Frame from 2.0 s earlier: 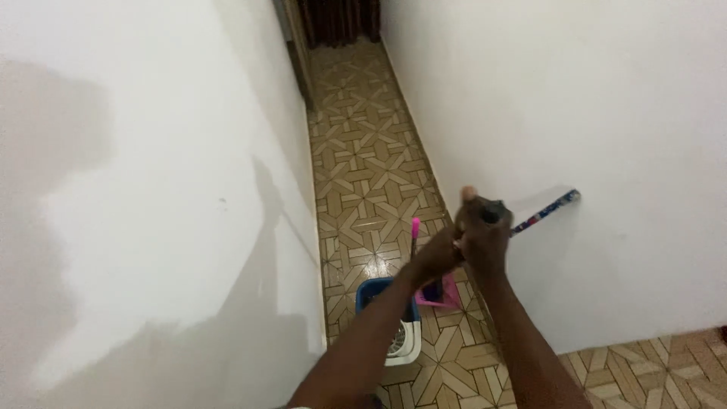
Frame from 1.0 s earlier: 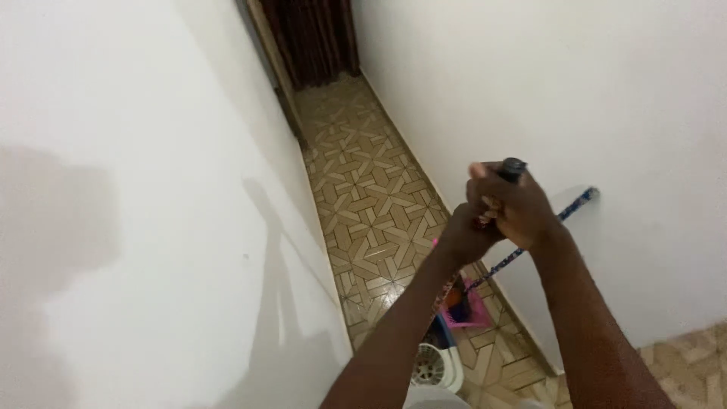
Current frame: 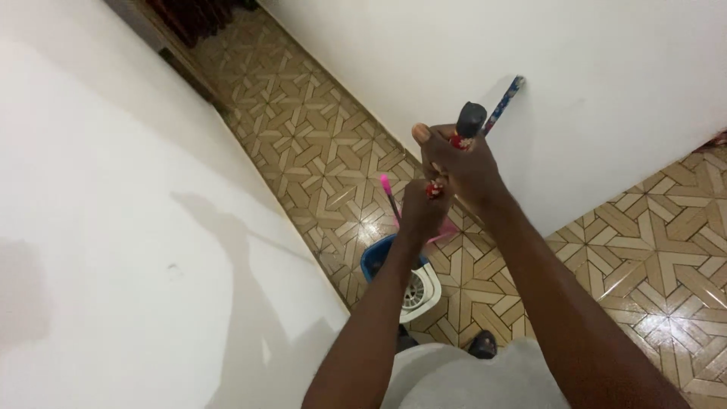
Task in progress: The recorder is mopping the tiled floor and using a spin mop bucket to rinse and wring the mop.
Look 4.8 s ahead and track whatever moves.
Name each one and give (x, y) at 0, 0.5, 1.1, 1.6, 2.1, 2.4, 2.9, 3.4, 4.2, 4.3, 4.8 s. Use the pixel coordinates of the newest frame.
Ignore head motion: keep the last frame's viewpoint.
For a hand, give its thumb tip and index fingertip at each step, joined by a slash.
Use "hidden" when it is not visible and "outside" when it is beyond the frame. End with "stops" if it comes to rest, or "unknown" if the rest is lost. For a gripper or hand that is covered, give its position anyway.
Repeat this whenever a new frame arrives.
string mop with red floral handle: (434, 190) (453, 205) (450, 194) (455, 189) (439, 179) (439, 206) (432, 202) (411, 214) (407, 213) (408, 212) (412, 217)
left hand: (447, 179)/(440, 198) (464, 203)/(458, 203) (466, 192)/(460, 196) (442, 212)/(441, 210) (412, 221)/(415, 215) (393, 241)/(390, 240) (389, 256)/(390, 253) (404, 231)/(400, 226) (416, 215)/(410, 207) (419, 215)/(410, 206) (416, 215)/(410, 215)
right hand: (417, 130)/(440, 164) (470, 130)/(473, 165) (448, 139)/(460, 173) (440, 196)/(445, 197) (399, 209)/(386, 195) (408, 222)/(410, 216) (407, 224)/(411, 222) (422, 208)/(422, 203) (411, 213)/(413, 209) (413, 212)/(413, 209) (426, 220)/(427, 213)

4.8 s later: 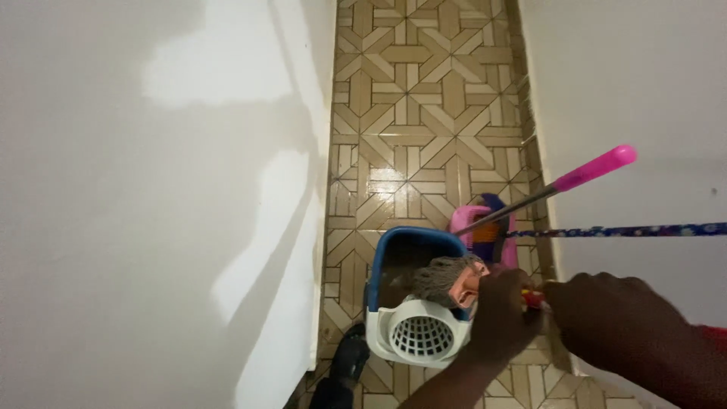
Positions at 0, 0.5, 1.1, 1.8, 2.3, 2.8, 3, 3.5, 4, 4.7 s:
string mop with red floral handle: (530, 298) (522, 257) (512, 318) (491, 372) (491, 378) (499, 390) (503, 384) (505, 365) (502, 358) (494, 341)
left hand: (543, 303)/(527, 290) (532, 258)/(518, 255) (523, 316)/(508, 316) (508, 372)/(487, 368) (497, 388)/(486, 377) (512, 392)/(492, 390) (511, 390)/(492, 385) (520, 382)/(509, 359) (546, 388)/(529, 366) (510, 343)/(492, 339)
right hand: (562, 331)/(565, 314) (562, 284)/(553, 271) (552, 356)/(536, 333) (517, 400)/(510, 384) (521, 408)/(520, 389) outside outside/(538, 401) (522, 396)/(534, 384) (517, 379)/(523, 369) (520, 368)/(521, 343)

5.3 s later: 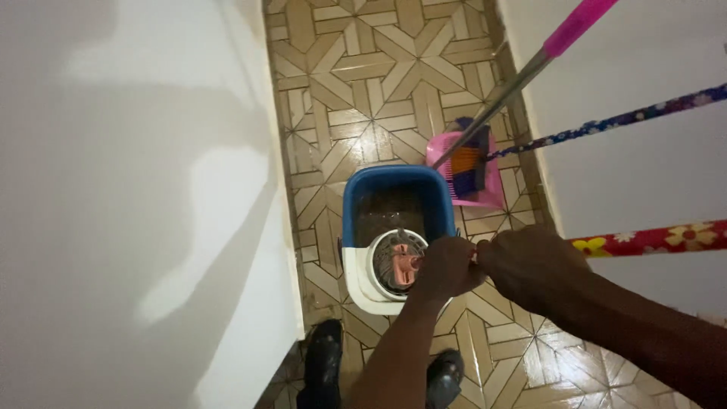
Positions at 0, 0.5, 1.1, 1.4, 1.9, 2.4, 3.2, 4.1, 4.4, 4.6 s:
string mop with red floral handle: (475, 259) (485, 270) (480, 249) (478, 251) (490, 250) (487, 264) (486, 259) (469, 255) (470, 268) (475, 269)
blue mop bucket with white wringer: (399, 237) (399, 237) (399, 237) (399, 237) (399, 237) (399, 237) (399, 237) (424, 230) stops
left hand: (490, 263)/(475, 263) (497, 273)/(478, 275) (484, 247)/(474, 243) (486, 258)/(473, 256) (509, 255)/(488, 262) (507, 257)/(490, 266) (502, 267)/(496, 260) (381, 274)/(384, 278) (399, 280)/(403, 291) (400, 280)/(395, 278)
right hand: (508, 273)/(510, 266) (506, 280)/(511, 279) (520, 276)/(530, 269) (516, 263)/(500, 232) (516, 275)/(526, 263) (504, 294)/(497, 275) (517, 289)/(509, 267) (505, 267)/(497, 254) (498, 285)/(502, 272) (500, 287)/(508, 273)

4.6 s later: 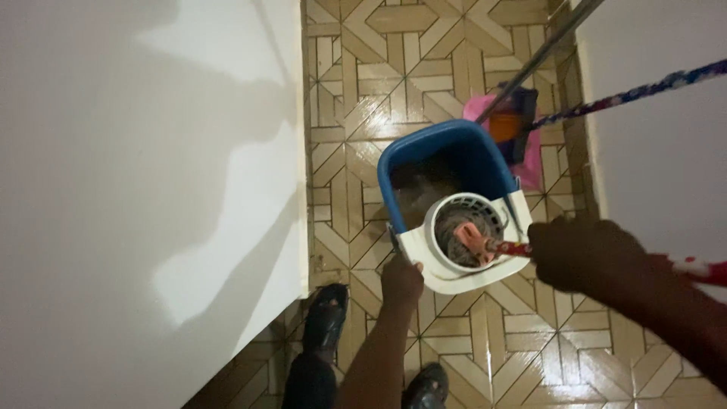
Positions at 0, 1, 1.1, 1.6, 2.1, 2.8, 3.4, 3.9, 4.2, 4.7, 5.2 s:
string mop with red floral handle: (513, 249) (498, 241) (495, 247) (505, 245) (517, 253) (514, 252) (479, 240) (476, 237) (483, 236) (500, 266) (514, 274)
blue mop bucket with white wringer: (454, 204) (449, 200) (451, 198) (466, 198) (473, 206) (472, 204) (457, 203) (453, 200) (464, 198) (465, 215) (465, 210)
left hand: (418, 263)/(412, 262) (418, 245)/(397, 234) (424, 247)/(407, 231) (427, 238)/(403, 220) (428, 249)/(413, 229) (431, 249)/(410, 232) (423, 257)/(408, 235) (415, 253)/(400, 232) (416, 255)/(405, 234) (419, 265)/(405, 239) (423, 257)/(403, 241)
right hand: (543, 268)/(551, 255) (525, 264)/(529, 251) (515, 268)/(507, 258) (527, 275)/(520, 259) (536, 264)/(539, 264) (540, 289)/(523, 252) (492, 266)/(495, 262) (485, 252)/(491, 258) (484, 243)/(495, 255) (513, 286)/(518, 283) (529, 319)/(522, 277)

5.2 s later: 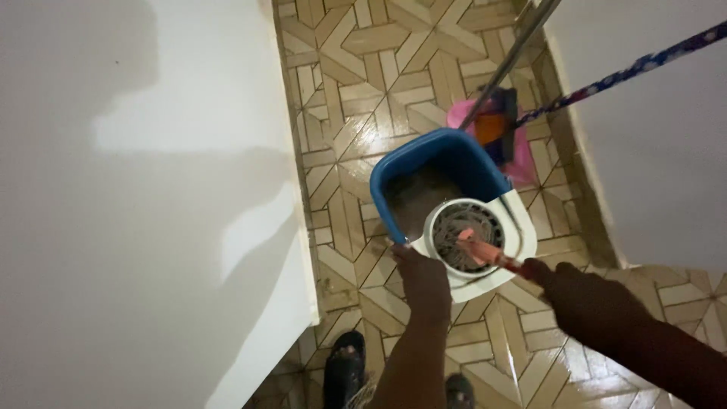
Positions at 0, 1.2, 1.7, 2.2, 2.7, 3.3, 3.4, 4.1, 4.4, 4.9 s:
string mop with red floral handle: (513, 266) (481, 249) (514, 260) (645, 268) (643, 276) (631, 264) (616, 252) (618, 211) (655, 222) (579, 199)
left hand: (423, 263)/(401, 249) (413, 267)/(398, 250) (449, 298)/(441, 257) (666, 300)/(612, 253) (669, 282)/(632, 276) (626, 273)/(616, 258) (619, 264)/(603, 249) (638, 223)/(610, 219) (693, 219)/(636, 222) (597, 207)/(574, 209)
right hand: (535, 308)/(522, 268) (494, 261)/(504, 263) (533, 284)/(536, 268) outside outside/(721, 275) (702, 299)/(722, 288) (694, 280)/(714, 272) (699, 234)/(678, 204) (718, 231)/(721, 217) (626, 203)/(626, 185)

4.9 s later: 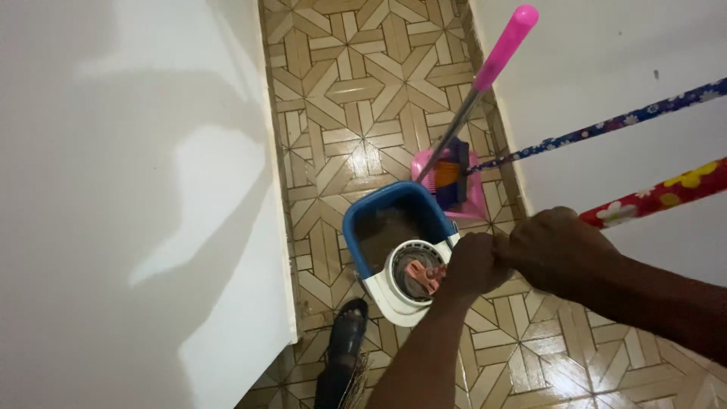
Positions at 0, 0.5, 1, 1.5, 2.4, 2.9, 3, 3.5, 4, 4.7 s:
string mop with red floral handle: (500, 252) (516, 280) (503, 281) (507, 272) (512, 280) (514, 276) (515, 275) (532, 279) (517, 296) (523, 298)
left hand: (515, 258)/(500, 258) (519, 289)/(507, 285) (525, 288)/(511, 277) (520, 283)/(514, 273) (535, 284)/(517, 279) (531, 288)/(511, 282) (531, 286)/(516, 278) (563, 296)/(549, 267) (533, 298)/(518, 291) (532, 305)/(516, 300)
right hand: (527, 262)/(527, 247) (530, 295)/(535, 283) (530, 301)/(534, 287) (553, 291)/(540, 260) (533, 293)/(545, 288) (535, 295)/(553, 284) (533, 292)/(548, 285) (547, 291)/(543, 277) (558, 335)/(539, 294) (552, 322)/(554, 309)

